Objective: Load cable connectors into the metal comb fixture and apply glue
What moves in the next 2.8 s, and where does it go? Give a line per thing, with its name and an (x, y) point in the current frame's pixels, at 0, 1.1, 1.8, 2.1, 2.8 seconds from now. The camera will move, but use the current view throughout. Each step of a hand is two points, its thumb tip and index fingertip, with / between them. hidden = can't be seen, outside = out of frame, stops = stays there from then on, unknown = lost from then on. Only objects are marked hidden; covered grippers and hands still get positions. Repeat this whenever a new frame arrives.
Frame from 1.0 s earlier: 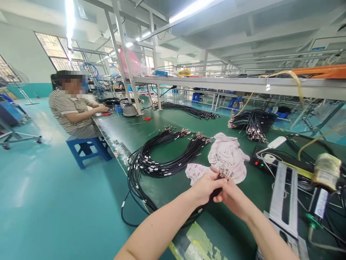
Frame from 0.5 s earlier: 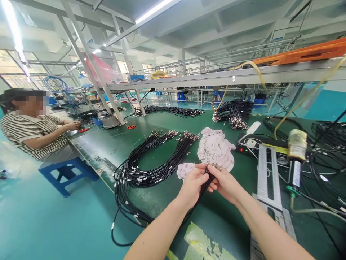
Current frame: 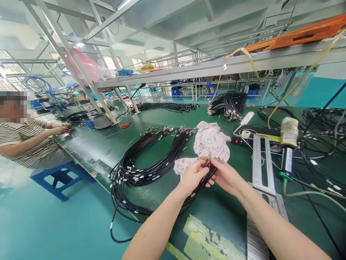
bundle of black cables with metal connectors: (151, 212) (174, 212) (174, 206) (167, 206) (165, 213)
left hand: (213, 167)/(211, 166) (208, 167)/(211, 182) (172, 150)/(170, 147) (165, 142)/(165, 143) (157, 213)/(161, 216)
right hand: (209, 158)/(201, 159) (203, 160)/(200, 159) (210, 164)/(206, 169) (208, 160)/(205, 162) (204, 166)/(204, 168)

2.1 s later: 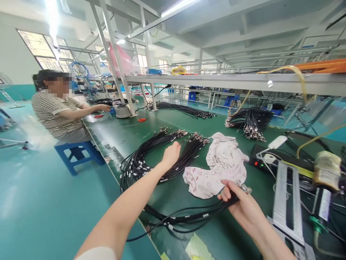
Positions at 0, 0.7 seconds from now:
bundle of black cables with metal connectors: (176, 220) (175, 228)
left hand: (180, 148)/(180, 149) (163, 223)/(166, 228)
right hand: (229, 181)/(223, 182) (230, 190)/(227, 191)

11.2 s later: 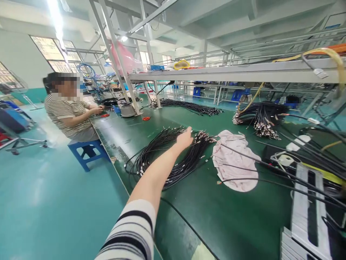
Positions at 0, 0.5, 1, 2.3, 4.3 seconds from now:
bundle of black cables with metal connectors: hidden hidden outside outside (182, 242)
single black cable: (187, 222) (201, 236) outside hidden hidden
left hand: (194, 140)/(193, 135) (196, 223)/(187, 225) outside/(163, 257) (169, 103)/(205, 138) outside

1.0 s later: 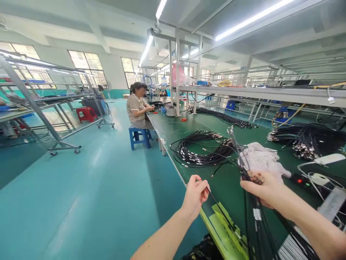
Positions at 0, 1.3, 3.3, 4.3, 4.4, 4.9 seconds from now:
bundle of black cables with metal connectors: (257, 213) (234, 188) (210, 186) (220, 170) (219, 169) (213, 161)
left hand: (208, 181)/(201, 182) (228, 106)/(240, 117) outside/(303, 246) (333, 224)/(322, 220) (331, 221)/(324, 218) (284, 163)/(283, 174)

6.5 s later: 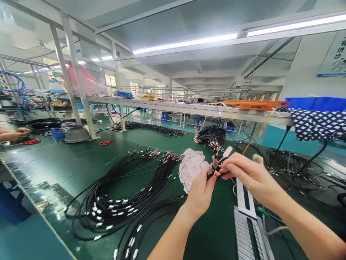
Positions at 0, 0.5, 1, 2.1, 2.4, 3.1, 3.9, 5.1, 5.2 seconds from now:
bundle of black cables with metal connectors: (138, 227) (143, 227) (165, 236) (159, 218) (164, 210) (169, 209) (161, 211) stops
left hand: (216, 175)/(219, 175) (238, 188)/(238, 196) (261, 188)/(255, 208) (236, 229)/(233, 234) (231, 208)/(232, 214) (225, 205)/(226, 212) (227, 210)/(236, 216) (233, 217)/(233, 219) (231, 217)/(232, 220)
right hand: (227, 163)/(222, 170) (226, 162)/(214, 157) (249, 181)/(234, 166) (266, 233)/(260, 234) (264, 220)/(258, 220) (267, 231)/(256, 223) (263, 239)/(245, 222) (278, 234)/(264, 218) (277, 236)/(261, 221)

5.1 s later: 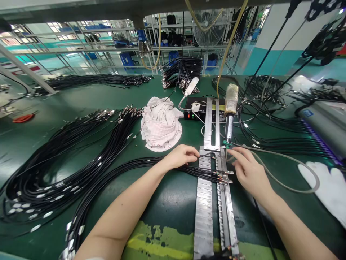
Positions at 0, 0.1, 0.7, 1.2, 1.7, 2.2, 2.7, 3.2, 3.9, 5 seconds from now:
bundle of black cables with metal connectors: (97, 186) (99, 184) (102, 180) (101, 181) (102, 181) (101, 179) (105, 177) (106, 177) (98, 187) (104, 179)
left hand: (196, 159)/(198, 159) (195, 159)/(197, 160) (187, 154)/(190, 158) (191, 153)/(190, 160) (191, 153)/(191, 158) (189, 154)/(192, 160) (191, 157)/(201, 159) (193, 159)/(200, 160) (195, 163)/(196, 166) (185, 153)/(189, 157)
right hand: (238, 162)/(227, 152) (236, 163)/(224, 154) (230, 171)/(223, 174) (229, 171)/(221, 173) (228, 172)/(219, 173) (228, 170)/(214, 161) (222, 165)/(208, 159) (220, 165)/(209, 162) (232, 171)/(221, 165) (234, 175)/(221, 166)

